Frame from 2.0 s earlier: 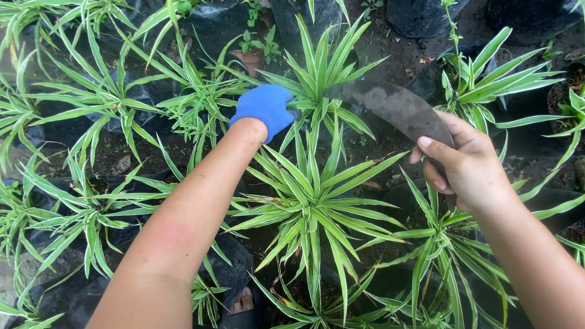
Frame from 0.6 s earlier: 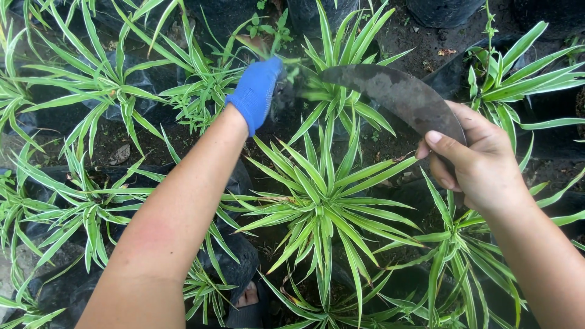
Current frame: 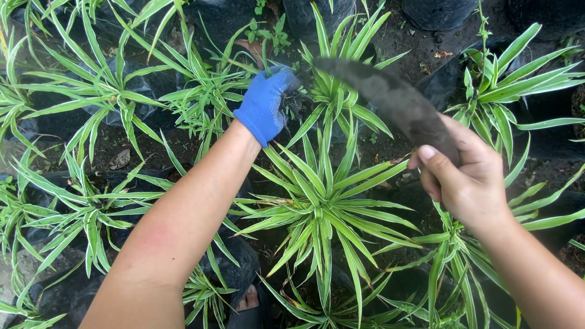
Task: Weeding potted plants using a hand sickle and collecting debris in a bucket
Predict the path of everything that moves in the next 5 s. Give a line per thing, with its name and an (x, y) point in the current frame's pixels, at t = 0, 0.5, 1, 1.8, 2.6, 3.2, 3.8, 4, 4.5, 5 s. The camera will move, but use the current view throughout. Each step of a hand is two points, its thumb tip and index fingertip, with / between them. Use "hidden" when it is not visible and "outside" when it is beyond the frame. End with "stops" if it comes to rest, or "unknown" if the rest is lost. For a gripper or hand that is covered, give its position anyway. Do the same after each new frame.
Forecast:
curved metal hand sickle: (400, 101) (414, 97) (405, 103) (370, 122) (418, 92) (436, 103) (394, 83) (334, 70) (252, 85) (244, 108)
bunch of green weeds: (297, 87) (301, 94) (329, 63) hidden (341, 34) (257, 58) (152, 87) (119, 110) (196, 93) (213, 86)
left hand: (291, 74)/(290, 70) (302, 84)/(297, 82) (333, 69)/(324, 81) (346, 77)/(338, 77) (349, 47)/(343, 56) (353, 78)/(358, 79) (167, 54)/(159, 57) (119, 76)/(115, 79) (195, 100)/(200, 100) (209, 91)/(212, 98)
right hand: (420, 155)/(420, 115) (439, 148)/(437, 112) (423, 146)/(421, 107) (409, 166)/(389, 133) (429, 143)/(434, 109) (457, 148)/(455, 110) (430, 119)/(416, 86) (364, 99)/(350, 79) (272, 118)/(269, 93) (262, 136)/(260, 108)

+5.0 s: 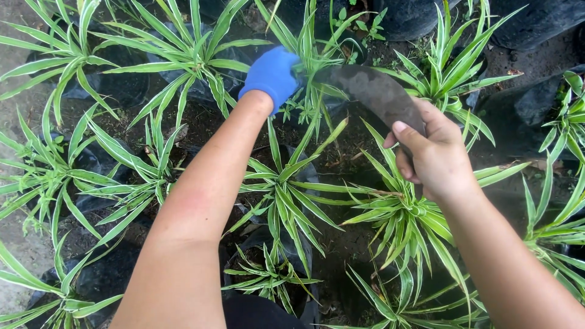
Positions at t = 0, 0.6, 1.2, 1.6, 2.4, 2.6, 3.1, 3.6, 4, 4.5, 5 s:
curved metal hand sickle: (379, 94) (440, 71) (451, 80) (441, 68) (404, 82) (409, 73) (419, 72) (404, 79) (371, 78) (345, 66) (355, 65)
bunch of green weeds: (306, 69) (338, 21) (348, 31) (344, 35) (340, 32) (334, 25) (318, 40) (271, 37) (261, 48) (293, 39) (292, 30)
left hand: (301, 74)/(301, 82) (338, 37)/(339, 29) (343, 60)/(337, 71) (343, 49)/(342, 52) (341, 47)/(330, 26) (333, 41)/(323, 20) (331, 30)/(314, 18) (278, 10)/(280, 14) (263, 49)/(263, 57) (286, 49)/(294, 40) (294, 35)/(298, 38)
right hand: (398, 125)/(394, 97) (450, 105)/(447, 82) (464, 118)/(463, 90) (451, 109)/(451, 81) (422, 110)/(428, 81) (417, 110)/(416, 83) (428, 109)/(427, 83) (419, 117)/(422, 87) (387, 113)/(383, 83) (361, 98)/(360, 70) (370, 98)/(368, 74)

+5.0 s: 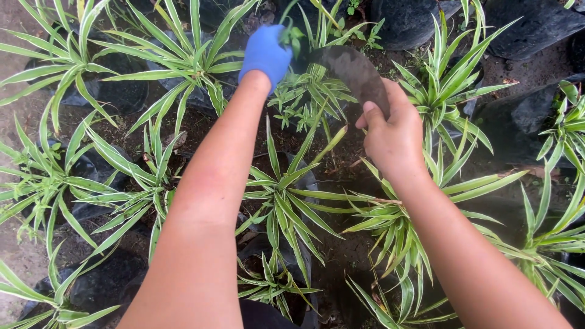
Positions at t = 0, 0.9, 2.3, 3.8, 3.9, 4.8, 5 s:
curved metal hand sickle: (356, 73) (354, 89) outside outside outside (531, 167) (526, 163)
bunch of green weeds: (292, 38) (238, 62) outside hidden hidden hidden hidden
left hand: (295, 43)/(299, 46) (241, 49)/(246, 59) outside outside outside (429, 157)/(423, 150) (434, 144)/(429, 140)
right hand: (371, 105)/(369, 81) (368, 132)/(366, 110) outside outside outside (539, 186)/(536, 163) (536, 182)/(534, 153)

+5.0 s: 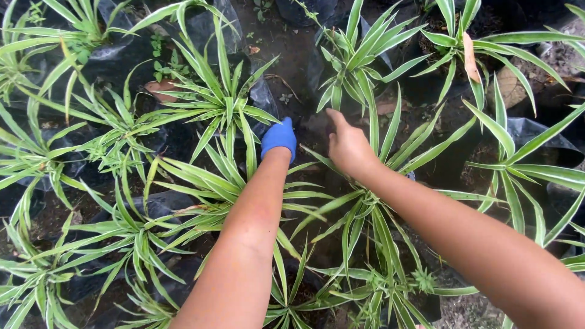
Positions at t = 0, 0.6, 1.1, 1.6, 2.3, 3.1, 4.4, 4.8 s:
curved metal hand sickle: (316, 126) (348, 127) (355, 129) (354, 124) (369, 118) (428, 120) (485, 115) (479, 115)
left hand: (287, 132)/(289, 129) (289, 141)/(292, 138) (304, 146)/(311, 143) (307, 155)/(318, 140) (299, 94)/(304, 88) (293, 111)/(300, 109) (396, 113)/(400, 113) (405, 120)/(391, 126)
right hand: (328, 140)/(323, 114) (369, 144)/(355, 110) (383, 139)/(370, 109) (379, 133)/(369, 98) (393, 130)/(382, 98) (468, 137)/(448, 103) (501, 124)/(502, 101) (496, 125)/(499, 103)

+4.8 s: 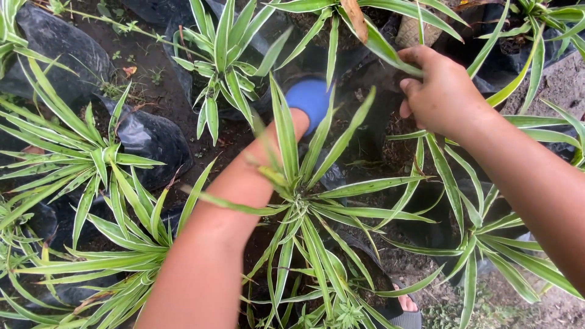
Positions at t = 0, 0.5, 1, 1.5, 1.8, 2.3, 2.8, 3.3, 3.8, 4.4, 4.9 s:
curved metal hand sickle: (384, 75) (387, 78) (391, 77) (380, 82) (382, 81) (375, 90) (393, 81) (397, 81) (400, 86) (400, 90) (406, 92)
dry brown leaf with small weeds: hidden hidden hidden hidden hidden hidden hidden hidden hidden (351, 137) (290, 155)
left hand: (327, 92)/(316, 102) (306, 83)/(310, 74) (320, 72)/(315, 70) (311, 83)/(313, 75) (315, 97)/(314, 92) (315, 85)/(305, 70) (318, 101)/(307, 103) (328, 74)/(313, 80) (353, 126)/(348, 120) (347, 129)/(346, 125) (330, 111)/(329, 110)
right hand: (403, 83)/(402, 53) (402, 87)/(395, 60) (405, 86)/(397, 56) (392, 101)/(389, 58) (392, 98)/(394, 60) (390, 108)/(384, 67) (410, 101)/(404, 59) (411, 96)/(407, 57) (428, 100)/(414, 64) (423, 105)/(410, 67) (428, 110)/(415, 67)

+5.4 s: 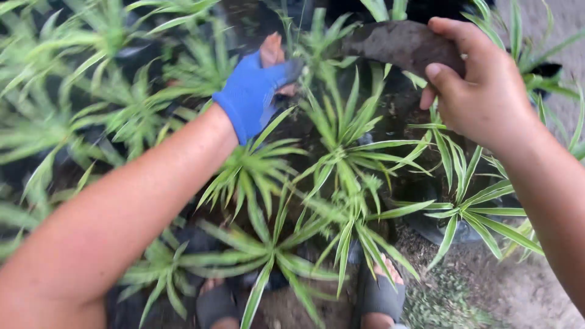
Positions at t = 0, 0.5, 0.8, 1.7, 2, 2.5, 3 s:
curved metal hand sickle: (402, 46) outside outside outside outside outside outside
dry brown leaf with small weeds: (277, 62) outside outside outside outside outside outside

